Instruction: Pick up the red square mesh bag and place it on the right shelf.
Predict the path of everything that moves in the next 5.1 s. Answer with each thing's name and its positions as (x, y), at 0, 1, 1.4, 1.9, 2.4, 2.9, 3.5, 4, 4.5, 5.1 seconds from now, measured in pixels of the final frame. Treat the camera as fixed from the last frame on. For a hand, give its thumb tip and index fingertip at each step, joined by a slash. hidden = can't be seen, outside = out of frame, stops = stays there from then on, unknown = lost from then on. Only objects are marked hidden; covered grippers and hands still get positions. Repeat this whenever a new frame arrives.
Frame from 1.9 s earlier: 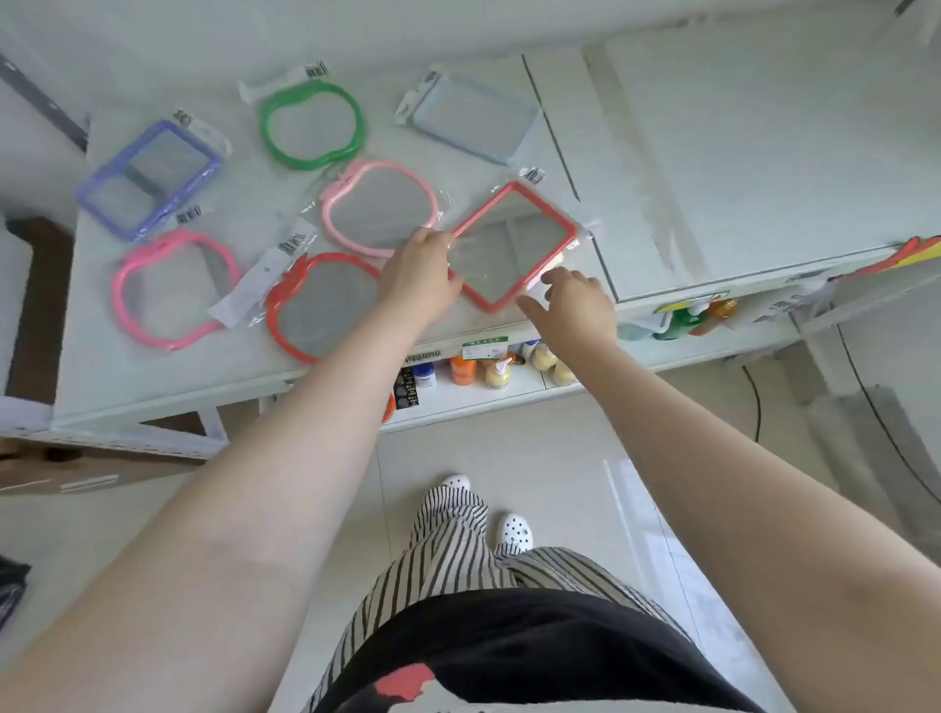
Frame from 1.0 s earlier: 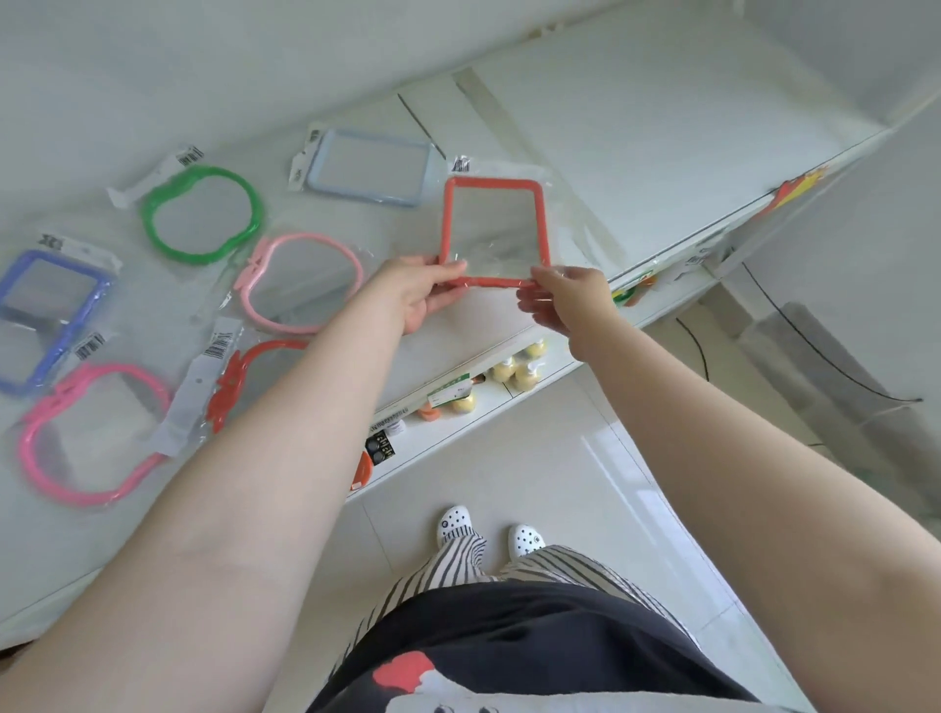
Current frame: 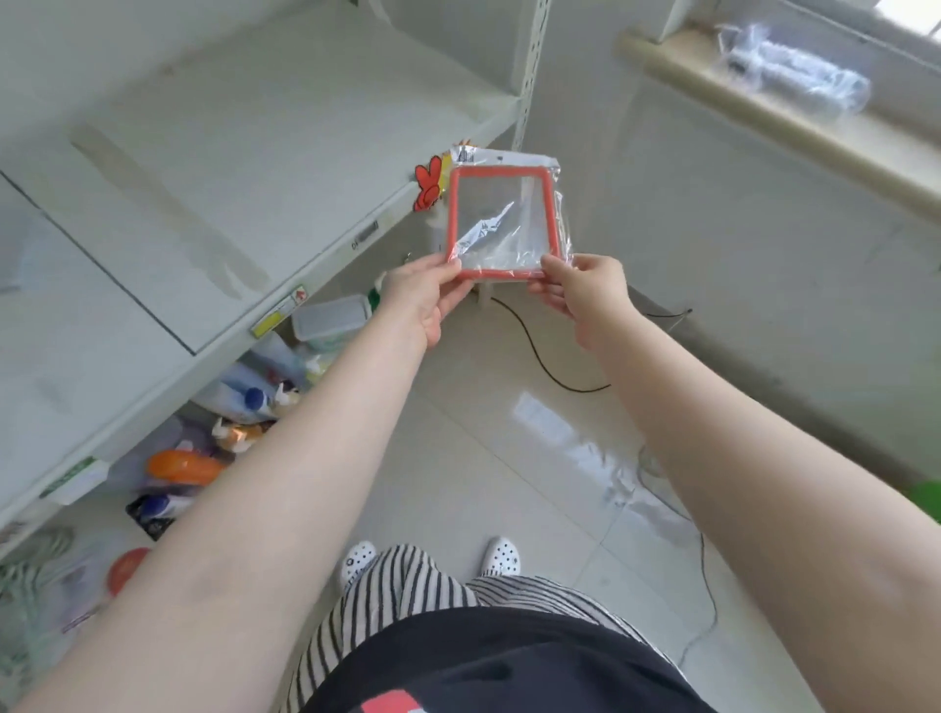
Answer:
red rectangular framed mesh bag: (504, 222) (470, 99) (414, 77) (362, 67) (341, 43) (338, 61) (338, 62) (344, 47) stops
left hand: (461, 269)/(459, 259) (456, 103)/(450, 102) (429, 75)/(416, 78) (383, 60)/(357, 67) (360, 48)/(337, 43) (354, 60)/(335, 57) (355, 64)/(336, 62) (355, 47)/(332, 46) (354, 161)/(329, 146) (244, 431)/(219, 410)
right hand: (546, 260)/(544, 270) (519, 93)/(518, 106) (484, 49)/(483, 56) (423, 26)/(427, 25) (399, 22)/(395, 21) (387, 41)/(387, 36) (387, 39)/(392, 36) (394, 28)/(394, 19) (382, 119)/(356, 108) (280, 358)/(240, 350)

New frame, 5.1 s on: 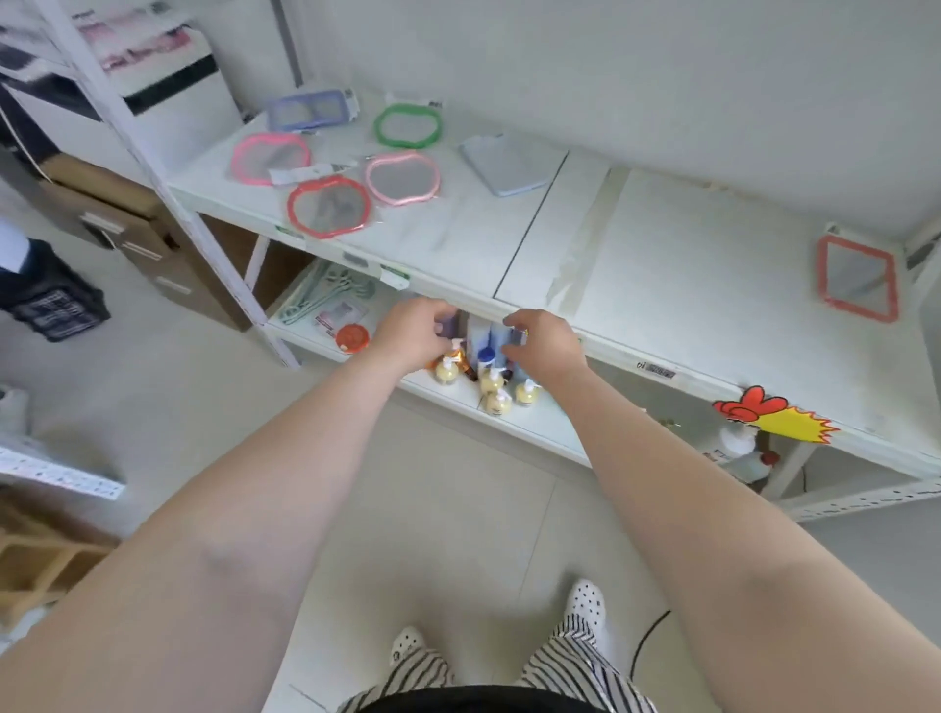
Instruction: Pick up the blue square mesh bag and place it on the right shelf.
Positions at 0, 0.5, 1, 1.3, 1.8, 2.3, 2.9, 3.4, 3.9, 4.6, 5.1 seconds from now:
blue rectangular framed mesh bag: (309, 112) (309, 112) (309, 112) (309, 112) (309, 112) (309, 112) (314, 111) (294, 70) (265, 96) (298, 204) (445, 396)
left hand: (446, 346)/(456, 326) (326, 276)/(336, 249) (266, 209)/(277, 184) (226, 168)/(244, 151) (221, 119)/(235, 113) (260, 109)/(256, 111) (283, 122)/(280, 124) (266, 92)/(258, 78) (227, 97)/(222, 92) (258, 206)/(288, 190) (389, 385)/(429, 361)
right hand: (508, 347)/(503, 320) (392, 278)/(388, 254) (330, 213)/(332, 193) (297, 181)/(304, 164) (293, 143)/(308, 132) (321, 112)/(346, 103) (330, 111)/(351, 115) (310, 76)/(349, 89) (284, 127)/(268, 120) (281, 238)/(319, 246) (428, 453)/(467, 460)

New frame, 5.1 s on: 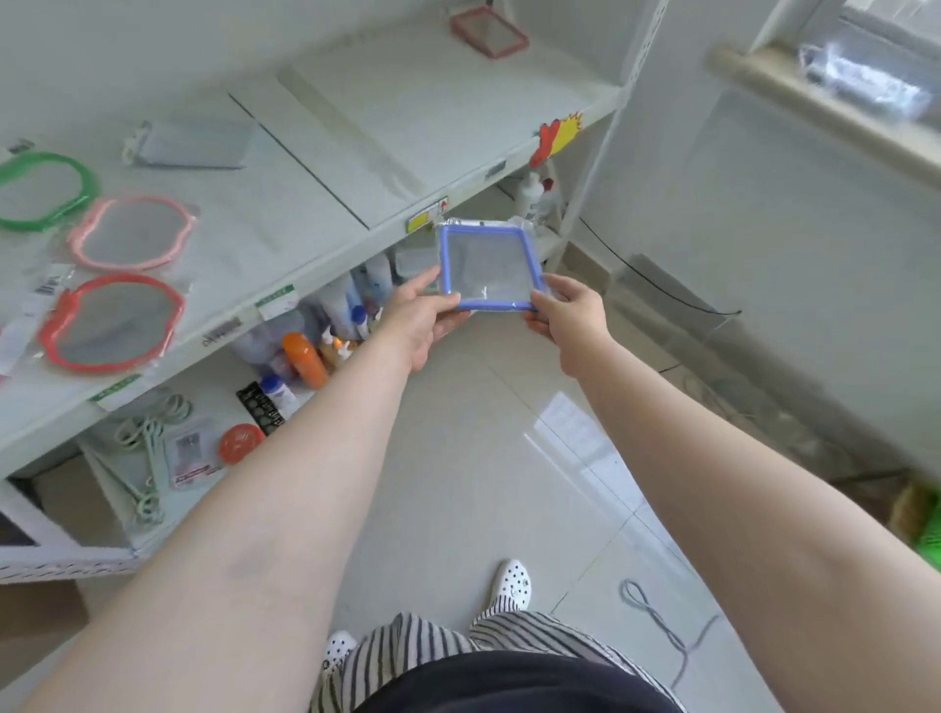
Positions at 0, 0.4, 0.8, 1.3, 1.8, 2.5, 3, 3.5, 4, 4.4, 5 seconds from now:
blue rectangular framed mesh bag: (491, 266) (565, 218) (597, 154) (605, 100) (573, 61) (501, 16) (458, 19) (447, 43) stops
left hand: (459, 303)/(444, 271) (542, 250)/(521, 221) (572, 177)/(558, 153) (589, 121)/(573, 104) (575, 82)/(547, 69) (508, 36)/(482, 31) (464, 38)/(441, 36) (447, 53)/(430, 52) (469, 58)/(427, 54) (470, 61)/(425, 47) (471, 57)/(422, 45)
right hand: (534, 298)/(543, 282) (609, 245)/(612, 232) (635, 176)/(641, 166) (643, 116)/(645, 109) (615, 69)/(609, 62) (539, 20)/(533, 12) (492, 15)/(486, 11) (475, 38)/(474, 34) (497, 35)/(513, 19) stops

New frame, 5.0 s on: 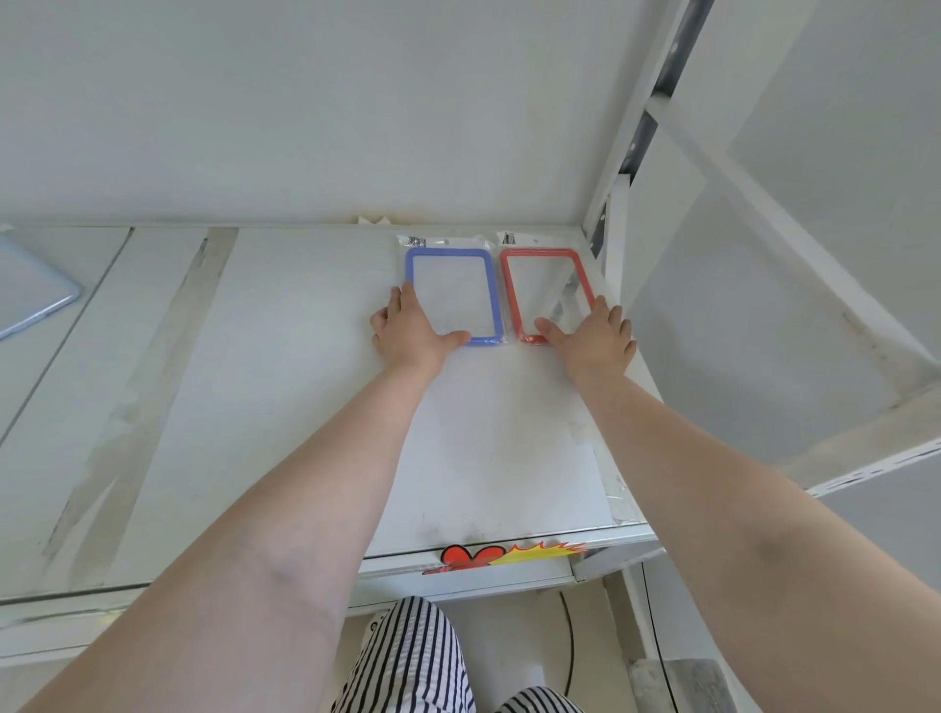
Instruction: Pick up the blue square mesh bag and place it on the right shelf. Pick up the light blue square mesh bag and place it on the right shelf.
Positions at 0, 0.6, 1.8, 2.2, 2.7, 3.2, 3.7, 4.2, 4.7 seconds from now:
light blue rectangular framed mesh bag: (29, 287) (29, 287) (29, 287) (29, 287) (29, 287) (29, 287) (17, 289) outside outside
left hand: (466, 330)/(402, 282) (373, 421)/(374, 374) outside outside outside outside outside outside outside
right hand: (538, 319)/(604, 298) (443, 406)/(451, 367) outside outside outside outside (26, 303)/(46, 304) outside outside

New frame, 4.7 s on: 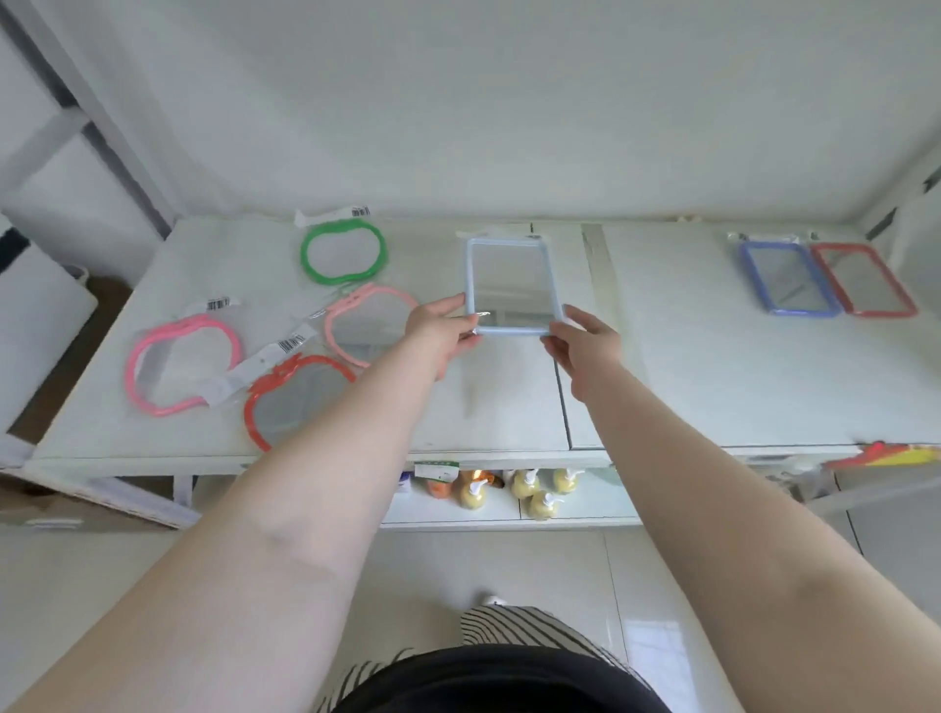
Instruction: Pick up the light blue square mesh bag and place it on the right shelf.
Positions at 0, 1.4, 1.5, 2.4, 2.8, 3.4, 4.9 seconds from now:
light blue rectangular framed mesh bag: (513, 285) outside outside outside (870, 321) (757, 258) (714, 278)
left hand: (478, 323)/(466, 301) outside outside/(925, 709) (928, 464)/(885, 416) (860, 363)/(819, 334) (749, 293)/(714, 269) (727, 311)/(682, 272)
right hand: (549, 326)/(559, 309) outside outside outside (937, 363)/(928, 342) (807, 283)/(800, 271) (785, 301)/(793, 303)

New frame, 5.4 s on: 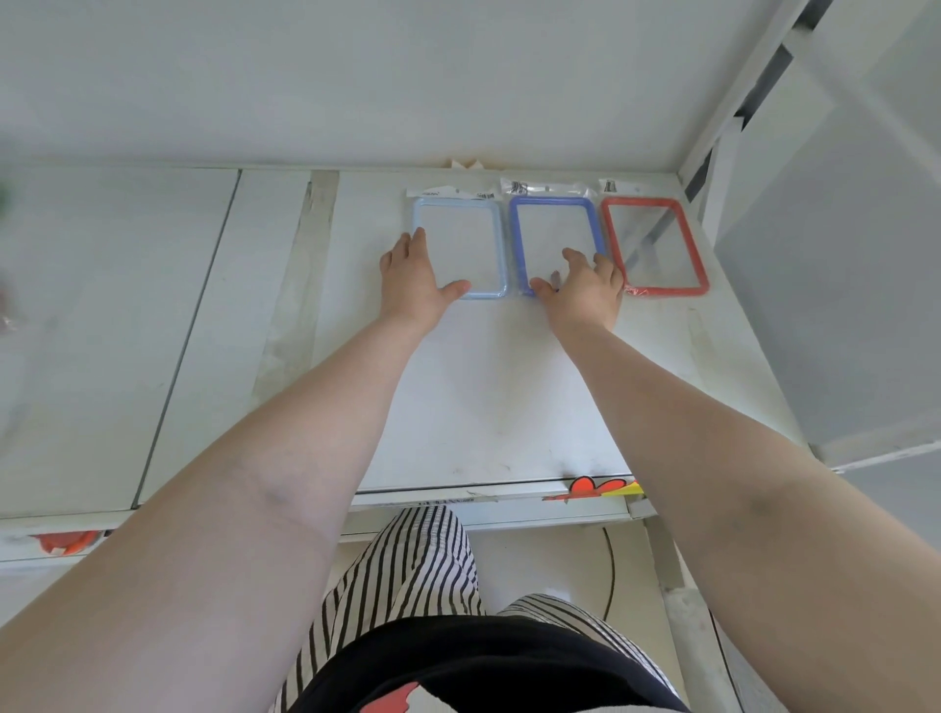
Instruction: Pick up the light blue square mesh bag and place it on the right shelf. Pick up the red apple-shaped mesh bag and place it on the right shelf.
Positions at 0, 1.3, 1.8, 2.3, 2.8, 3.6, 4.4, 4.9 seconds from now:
left hand: (465, 279)/(412, 230) outside outside outside outside outside outside outside
right hand: (540, 275)/(571, 248) (105, 633)/(128, 568) outside outside outside outside outside outside

